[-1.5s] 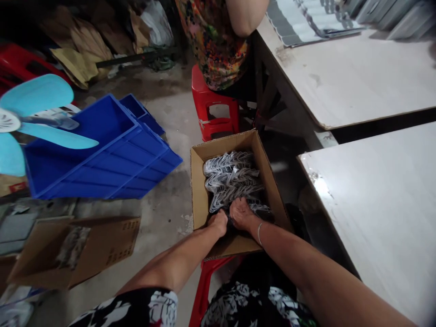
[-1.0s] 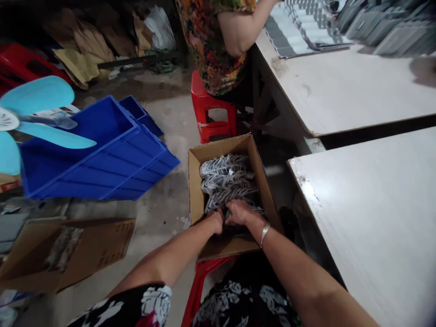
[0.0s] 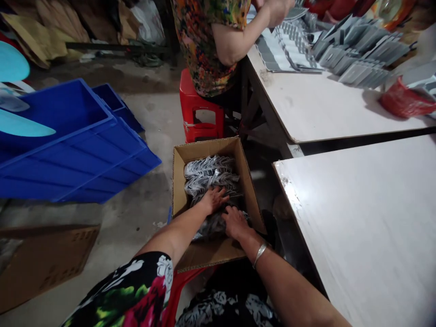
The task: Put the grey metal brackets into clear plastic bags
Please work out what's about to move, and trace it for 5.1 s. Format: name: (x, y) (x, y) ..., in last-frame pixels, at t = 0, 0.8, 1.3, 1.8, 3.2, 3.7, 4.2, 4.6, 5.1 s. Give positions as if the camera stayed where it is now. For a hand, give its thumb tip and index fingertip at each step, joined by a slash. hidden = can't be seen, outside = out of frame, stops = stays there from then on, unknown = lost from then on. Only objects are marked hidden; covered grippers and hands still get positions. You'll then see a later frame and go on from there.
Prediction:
left hand: (223, 201)/(229, 198) (228, 207)/(235, 207) (228, 203)/(231, 202) (233, 204)/(238, 204) (238, 204)/(236, 200) (206, 207)/(202, 205) (200, 204)/(196, 201) (197, 201)/(197, 199) (205, 230)/(206, 212)
right hand: (227, 224)/(224, 221) (225, 233)/(225, 227) (225, 235)/(225, 227) (225, 237)/(223, 223) (223, 236)/(222, 216) (233, 212)/(232, 204) (224, 223)/(229, 204) (224, 225)/(227, 202) (234, 220)/(236, 212)

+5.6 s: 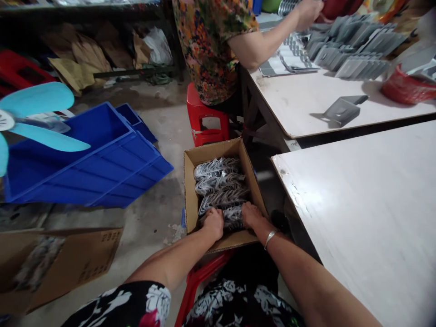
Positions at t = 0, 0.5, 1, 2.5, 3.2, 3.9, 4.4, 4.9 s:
left hand: (217, 229)/(218, 213) (218, 224)/(218, 214) (216, 224)/(217, 213) (228, 216)/(229, 215) (234, 217)/(240, 211) (235, 218)/(240, 210) (217, 230)/(219, 210) (214, 234)/(214, 219)
right hand: (245, 220)/(242, 210) (249, 223)/(242, 208) (248, 225)/(242, 208) (245, 217)/(234, 210) (246, 219)/(243, 209) (251, 226)/(244, 209) (245, 231)/(240, 225) (220, 304)/(223, 301)

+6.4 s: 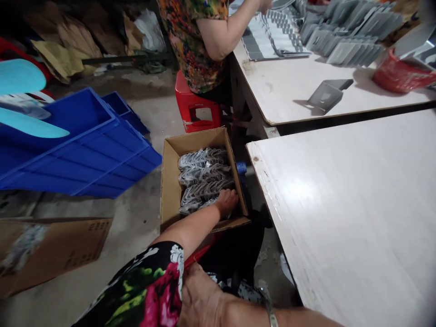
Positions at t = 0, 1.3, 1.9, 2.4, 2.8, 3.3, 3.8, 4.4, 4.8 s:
left hand: (235, 203)/(235, 202) (236, 200)/(236, 200) (233, 219)/(239, 199) (234, 215)/(237, 196) (233, 216)/(235, 194) (228, 219)/(237, 205) (227, 213)/(228, 213) (214, 222)/(228, 204) (212, 222)/(226, 203)
right hand: (183, 318)/(183, 317) (184, 311)/(183, 309) (184, 312)/(185, 307) (185, 310)/(186, 304) (186, 311)/(186, 305) (184, 308)/(187, 296) (187, 310)/(188, 298) (187, 303)/(189, 290) (188, 300)/(189, 288)

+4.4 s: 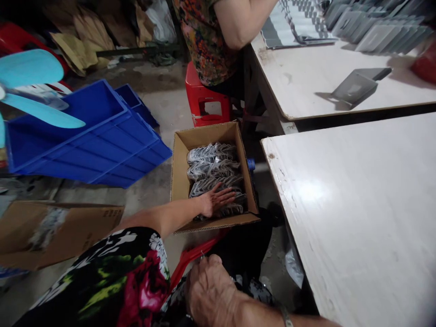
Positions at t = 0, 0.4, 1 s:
left hand: (221, 216)/(236, 199) (220, 216)/(233, 198) (209, 218)/(220, 195)

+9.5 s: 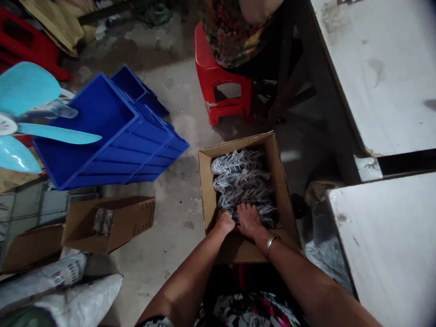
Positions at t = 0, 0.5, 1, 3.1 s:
bagged bundle of grey metal brackets: (240, 216) (245, 215) (246, 213) (249, 216)
left hand: (231, 221)/(228, 214) (233, 217)/(234, 209) (234, 218)/(235, 209) (241, 214)/(227, 213)
right hand: (237, 223)/(238, 208) (251, 216)/(247, 207) (252, 213)/(247, 207) (256, 210)/(262, 200)

